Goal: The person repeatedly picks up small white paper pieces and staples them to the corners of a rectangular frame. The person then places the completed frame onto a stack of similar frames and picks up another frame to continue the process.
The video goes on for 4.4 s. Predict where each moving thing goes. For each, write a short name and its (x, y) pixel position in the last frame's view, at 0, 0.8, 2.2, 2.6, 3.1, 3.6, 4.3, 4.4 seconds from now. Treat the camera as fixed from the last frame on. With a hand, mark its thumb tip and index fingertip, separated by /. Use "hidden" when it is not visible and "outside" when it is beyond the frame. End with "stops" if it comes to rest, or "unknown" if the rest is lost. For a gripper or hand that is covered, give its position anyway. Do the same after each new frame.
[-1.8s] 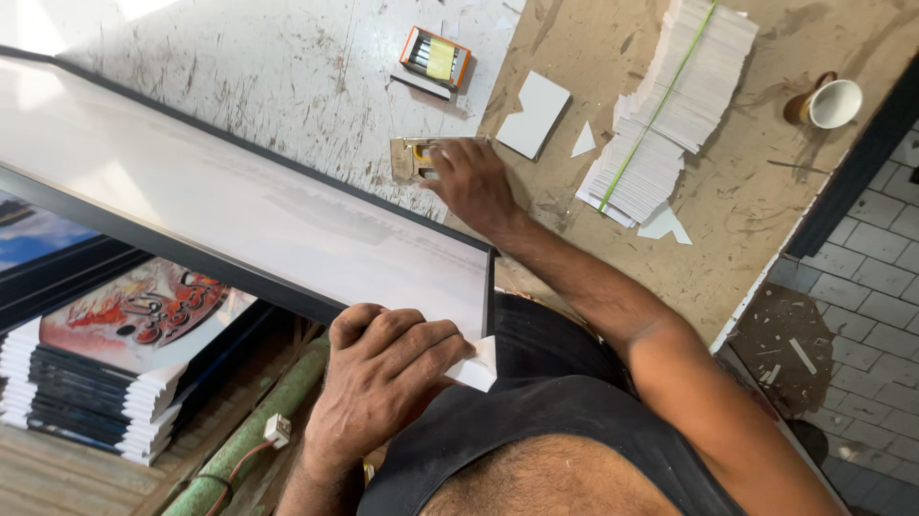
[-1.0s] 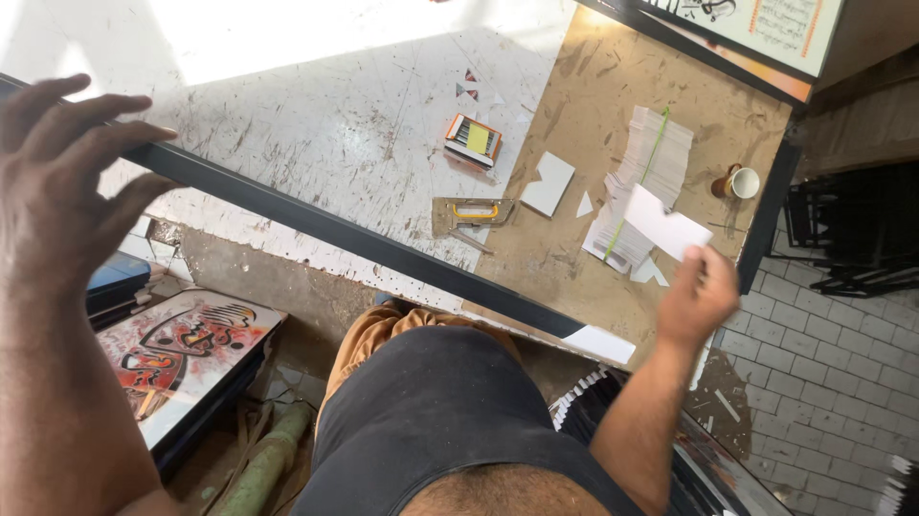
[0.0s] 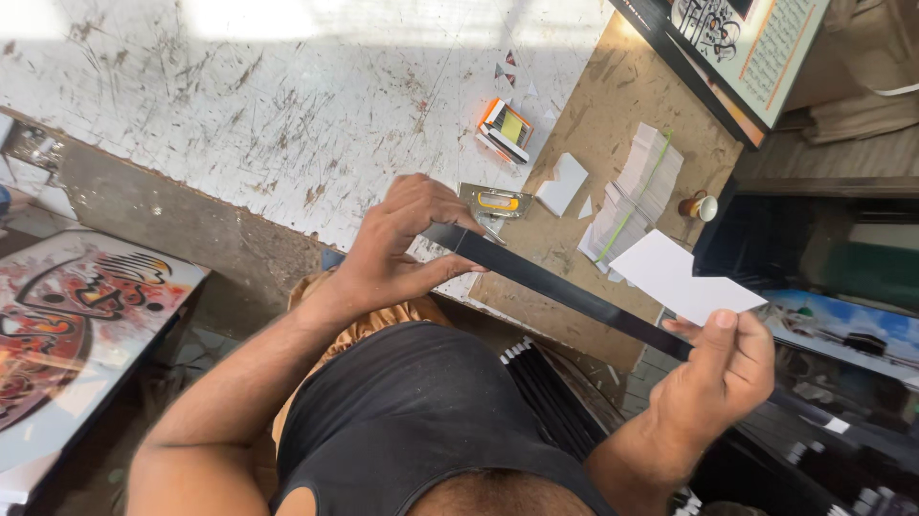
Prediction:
black-framed mosque picture: (589, 304) (447, 240) (461, 254) (461, 275) (466, 288) (471, 276) (496, 278) (508, 275)
metal staple gun: (494, 202) (494, 202) (494, 202) (490, 195) (482, 273) (486, 380) (492, 210) (485, 215)
white paper corner piece: (684, 282) (399, 222) (418, 290) (402, 318) (400, 336) (405, 341) (431, 303) (441, 290)
left hand: (481, 273)/(477, 231) (462, 243)/(383, 213) (425, 325)/(446, 289) (401, 347)/(427, 322) (385, 353)/(418, 340) (400, 359)/(427, 341) (415, 343)/(420, 334) (426, 322)/(430, 314)
right hand: (727, 312)/(717, 300) (496, 253)/(515, 243) (476, 261)/(486, 292) (479, 230)/(486, 194) (485, 282)/(479, 274) (482, 361)/(495, 372) (493, 249)/(503, 219) (528, 269)/(534, 233)

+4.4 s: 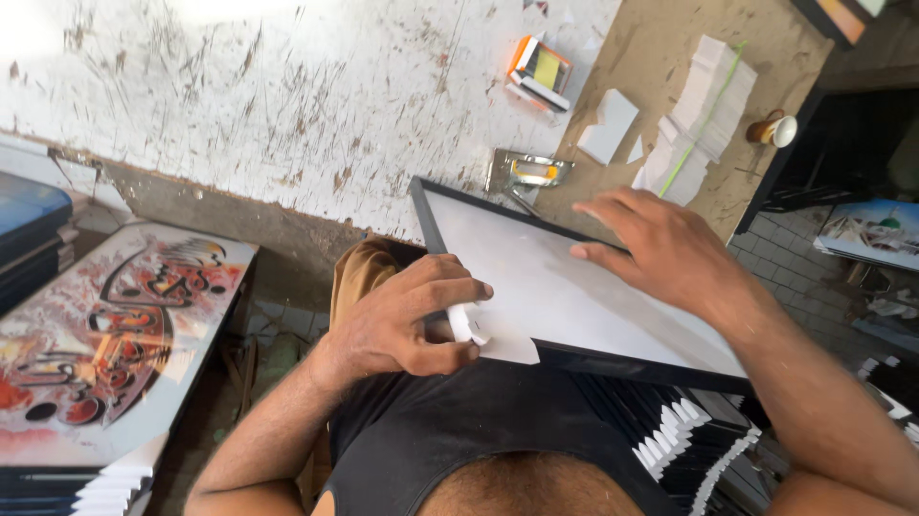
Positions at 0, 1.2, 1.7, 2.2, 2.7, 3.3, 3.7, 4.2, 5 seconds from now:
black-framed mosque picture: (567, 294) outside (672, 242) (484, 201) (857, 320) (891, 314) (869, 327) (857, 344) (840, 342)
white paper corner piece: (492, 337) hidden hidden (567, 277) (812, 332) hidden hidden hidden hidden
white paper corner piece: (607, 126) (607, 126) (607, 126) (607, 126) (607, 126) (649, 171) (744, 284) (720, 306) (706, 315)
left hand: (475, 347)/(480, 351) (628, 227)/(582, 143) (589, 20)/outside unknown
right hand: (583, 258)/(588, 213) outside (649, 298)/(636, 274) (582, 287)/(577, 275) (627, 204)/(645, 190) (674, 185)/(672, 185) (774, 321)/(769, 311) (737, 325)/(750, 321) (746, 322)/(732, 317)

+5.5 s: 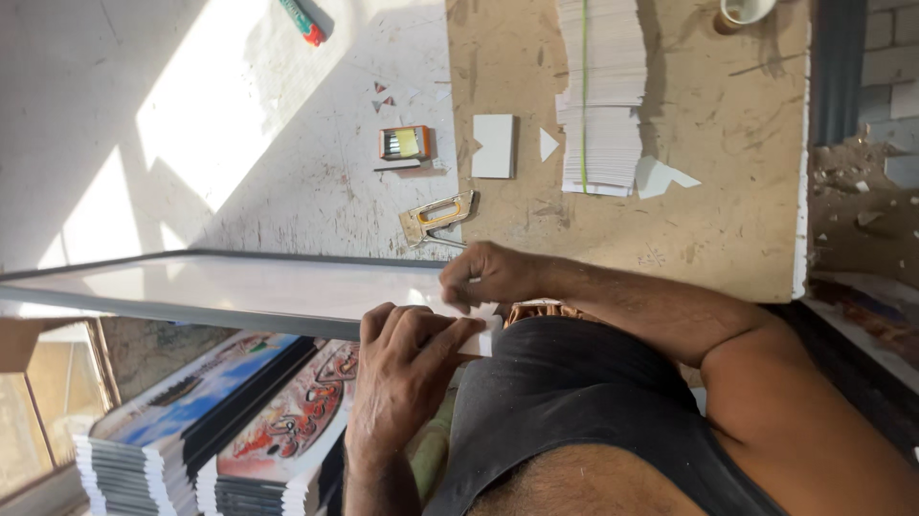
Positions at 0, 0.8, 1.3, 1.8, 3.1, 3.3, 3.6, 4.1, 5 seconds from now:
black-framed mosque picture: (230, 291) (253, 295) (274, 293) (271, 293) (191, 311) (204, 315) (261, 315) (298, 327) (261, 342)
metal staple gun: (437, 216) (416, 257) (475, 327) (456, 278) (403, 224) stops
white paper corner piece: (481, 337) (433, 351) (436, 361) (436, 350) (457, 350) (485, 350) (426, 385) (243, 496) (346, 469)
white paper corner piece: (492, 145) (492, 145) (492, 145) (492, 145) (541, 110) (654, 121) (647, 296) (470, 213) (346, 279)
left hand: (475, 358)/(475, 317) (440, 377)/(434, 344) (444, 373)/(432, 349) (445, 368)/(431, 344) (298, 339)/(270, 306) (161, 328)/(121, 312) (256, 325)/(247, 313) (210, 338)/(187, 325) unknown
right hand: (446, 293)/(463, 301) (423, 275)/(440, 255) (494, 341)/(493, 305) (466, 294)/(483, 280) (539, 134)/(541, 129) (645, 170)/(643, 157) (558, 355)/(579, 337) (405, 269)/(428, 260) (291, 329)/(291, 319)

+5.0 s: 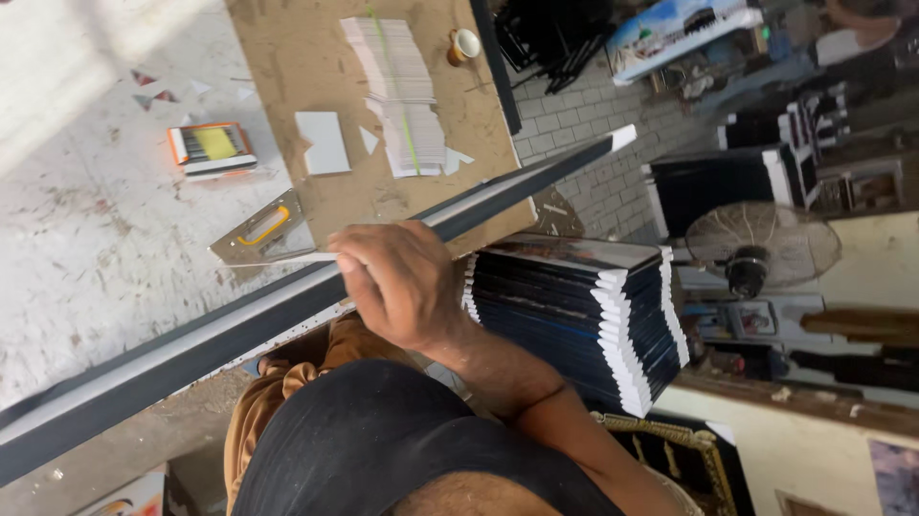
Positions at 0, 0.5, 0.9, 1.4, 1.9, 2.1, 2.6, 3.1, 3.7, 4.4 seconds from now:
black-framed mosque picture: (287, 301) (339, 282) (364, 277) (155, 404) (128, 421) (125, 435) (170, 435) (134, 454) (174, 430) (209, 433)
metal staple gun: (260, 234) (260, 234) (260, 234) (260, 234) (260, 234) (260, 234) (260, 234) (226, 241) (283, 391) (279, 353)
white paper corner piece: hidden hidden hidden outside outside outside (0, 464) outside outside (18, 433)
white paper corner piece: (623, 138) (676, 115) (591, 176) hidden hidden hidden hidden hidden hidden hidden
white paper corner piece: (287, 259) (411, 187) (388, 213) (4, 511) outside outside outside outside outside outside
right hand: (346, 253)/(342, 243) (455, 188)/(457, 179) (470, 187)/(464, 173) (211, 375)/(204, 360) (174, 406)/(153, 387) (176, 428)/(147, 394) (204, 398)/(244, 406) (258, 266)/(223, 235) (256, 419)/(302, 387) (277, 380)/(311, 351)

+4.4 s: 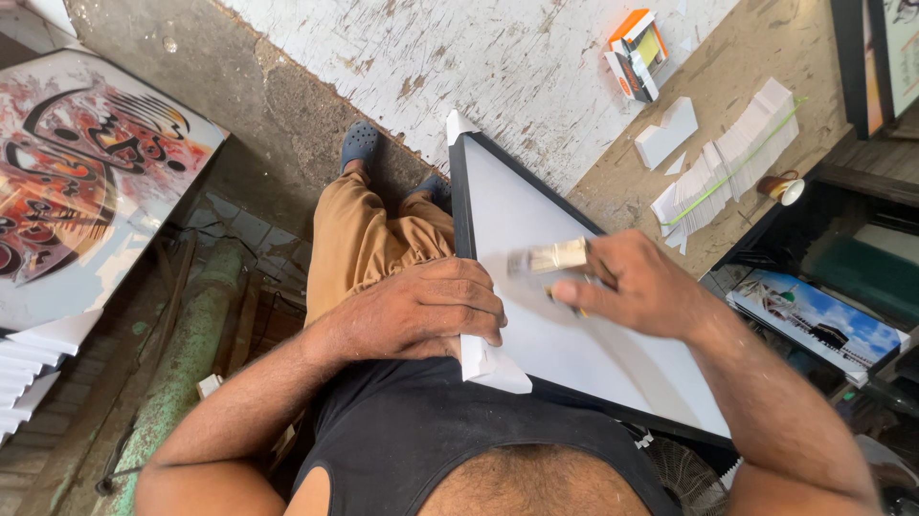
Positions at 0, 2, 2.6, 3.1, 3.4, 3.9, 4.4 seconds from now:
black-framed mosque picture: (560, 301) outside outside (638, 434) (630, 416) (616, 399) (607, 402)
white paper corner piece: hidden hidden outside (628, 503) (622, 467) (614, 419) hidden
white paper corner piece: (492, 367) outside (665, 466) (649, 425) (642, 427) (621, 424) (610, 427)
left hand: (469, 365)/(498, 337) (701, 471)/(731, 458) (608, 491)/(609, 491) (675, 398)/(687, 394) (682, 339)/(692, 329) (666, 334)/(675, 326) (677, 360)/(683, 353)
right hand: (559, 291)/(569, 290) (594, 489)/(607, 492) (598, 498)/(603, 502) (597, 448)/(587, 448) (592, 422)/(588, 422) (592, 396)/(590, 395) (585, 404)/(580, 411)

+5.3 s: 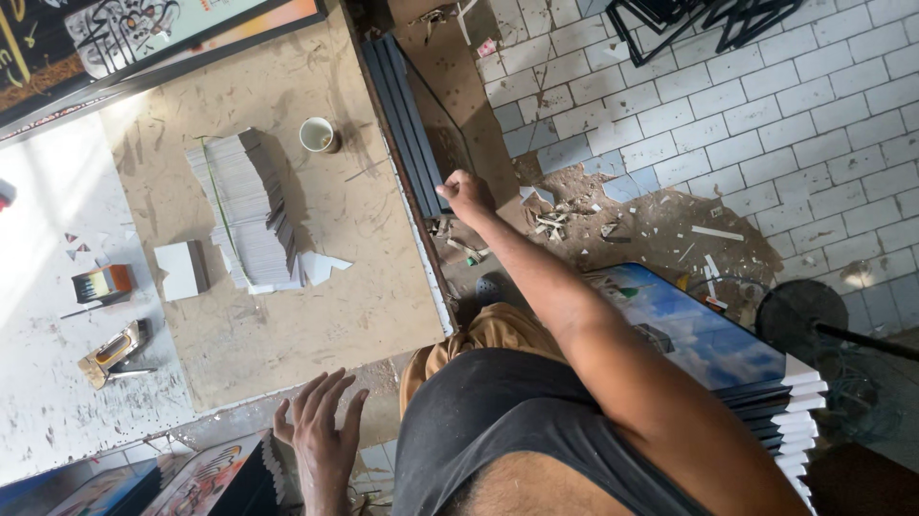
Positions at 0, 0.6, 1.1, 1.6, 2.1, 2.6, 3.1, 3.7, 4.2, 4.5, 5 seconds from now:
black-framed calligraphy picture: (431, 122) (483, 173) (489, 237) (515, 208) (162, 232) outside outside outside outside outside outside
white paper corner piece: (177, 269) (177, 269) (177, 269) (177, 269) (177, 269) (177, 269) (177, 269) (177, 269) (177, 269) (183, 306) (82, 479)
left hand: (362, 397)/(348, 380) (448, 279)/(435, 258) (470, 230)/(462, 221) (445, 270)/(436, 255) (119, 486)/(136, 435) outside/(42, 468) (65, 485)/(107, 450) outside outside outside outside
right hand: (437, 186)/(449, 186) (496, 260)/(506, 261) (498, 322)/(499, 331) (540, 292)/(502, 286) (377, 285)/(393, 218) outside outside outside (204, 327)/(202, 310) (166, 312)/(167, 310) (79, 501)/(89, 472)

